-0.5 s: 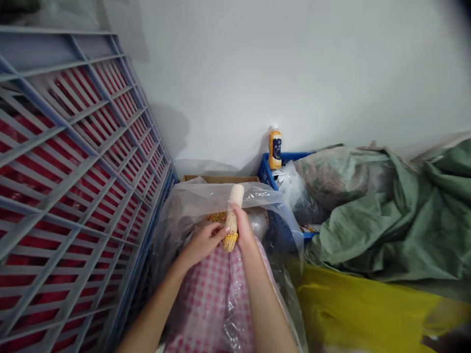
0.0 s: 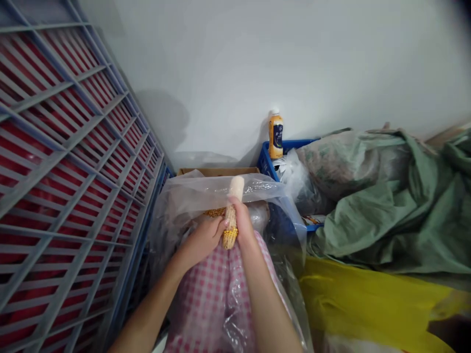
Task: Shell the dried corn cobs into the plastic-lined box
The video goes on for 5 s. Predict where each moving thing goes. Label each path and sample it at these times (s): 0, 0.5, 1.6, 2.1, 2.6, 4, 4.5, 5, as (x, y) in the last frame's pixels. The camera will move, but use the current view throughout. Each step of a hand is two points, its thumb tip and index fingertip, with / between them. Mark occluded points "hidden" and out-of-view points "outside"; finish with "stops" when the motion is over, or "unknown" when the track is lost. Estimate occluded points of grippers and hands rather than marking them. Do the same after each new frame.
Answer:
left hand: (226, 221)/(227, 232) (220, 219)/(222, 230) (221, 225)/(218, 231) (219, 223)/(219, 233) (222, 224)/(220, 236) (223, 224)/(221, 231) (210, 217)/(214, 213) (221, 230)/(223, 224)

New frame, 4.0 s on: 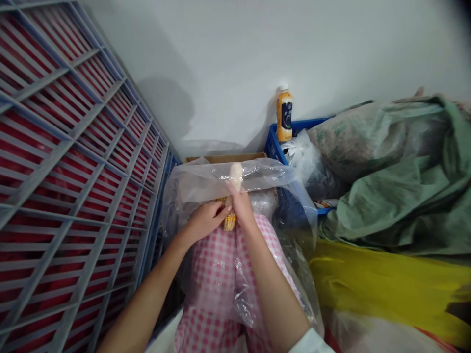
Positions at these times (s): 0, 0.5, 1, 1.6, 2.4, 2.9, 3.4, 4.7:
left hand: (230, 208)/(229, 215) (217, 202)/(221, 198) (228, 213)/(230, 208) (223, 203)/(227, 208) (231, 213)/(233, 218) (232, 207)/(234, 217) (231, 204)/(238, 213) (226, 201)/(232, 207)

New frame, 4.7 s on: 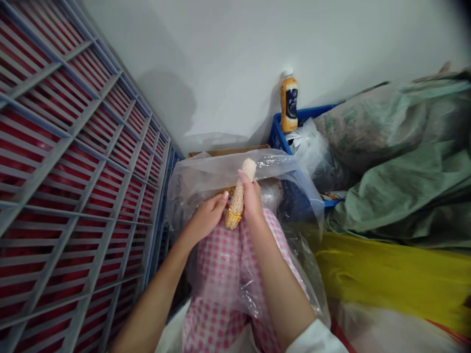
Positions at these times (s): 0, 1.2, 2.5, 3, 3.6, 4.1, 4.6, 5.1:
left hand: (228, 195)/(235, 201) (236, 204)/(235, 219) (232, 200)/(236, 203) (229, 197)/(233, 199) (235, 203)/(238, 217) (231, 195)/(235, 212) (234, 200)/(236, 210) (236, 200)/(235, 213)
right hand: (241, 172)/(239, 172) (244, 173)/(242, 173) (248, 172)/(248, 172) stops

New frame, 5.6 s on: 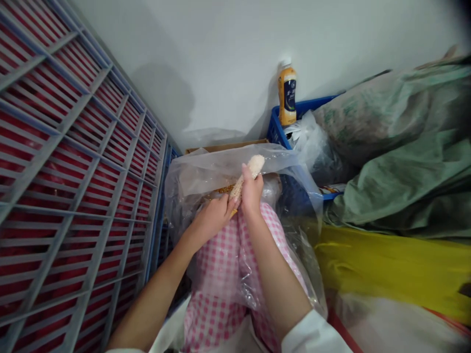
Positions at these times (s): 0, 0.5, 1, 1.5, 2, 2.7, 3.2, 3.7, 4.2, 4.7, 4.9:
left hand: (235, 199)/(232, 207) (239, 202)/(235, 196) (235, 191)/(238, 207) (236, 192)/(236, 206) unknown

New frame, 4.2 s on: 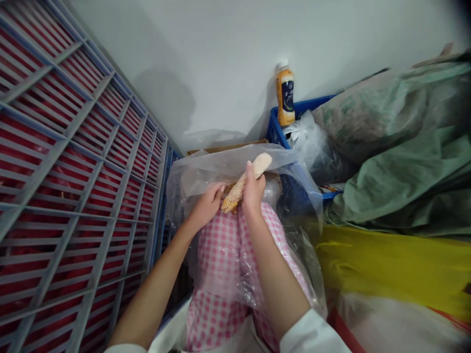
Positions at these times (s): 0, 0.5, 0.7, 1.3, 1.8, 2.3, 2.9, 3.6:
partly shelled corn cob: (244, 182) (244, 183) (244, 183) (247, 181) (244, 184) (245, 184) (244, 184) (253, 180)
left hand: (225, 189)/(231, 190) (227, 189)/(232, 196) (232, 191)/(236, 201) (228, 191)/(235, 202) (230, 192)/(233, 206) (229, 193)/(231, 202) (229, 190)/(233, 197) (230, 184)/(233, 182)
right hand: (250, 166)/(249, 169) (250, 166)/(249, 170) (248, 166)/(248, 169) (257, 163)/(247, 166) (248, 167)/(246, 170) (248, 167)/(246, 170) (248, 167)/(246, 170) (265, 161)/(258, 165)

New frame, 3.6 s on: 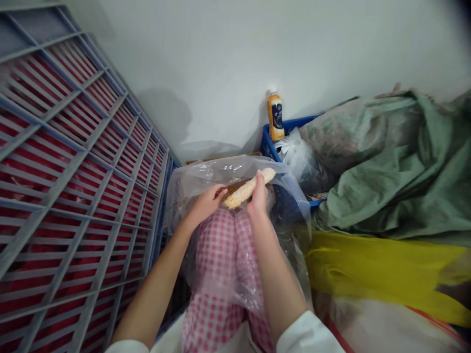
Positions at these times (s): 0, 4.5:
left hand: (228, 192)/(230, 190) (227, 183)/(228, 180)
right hand: (259, 172)/(253, 175) (232, 227)/(234, 237)

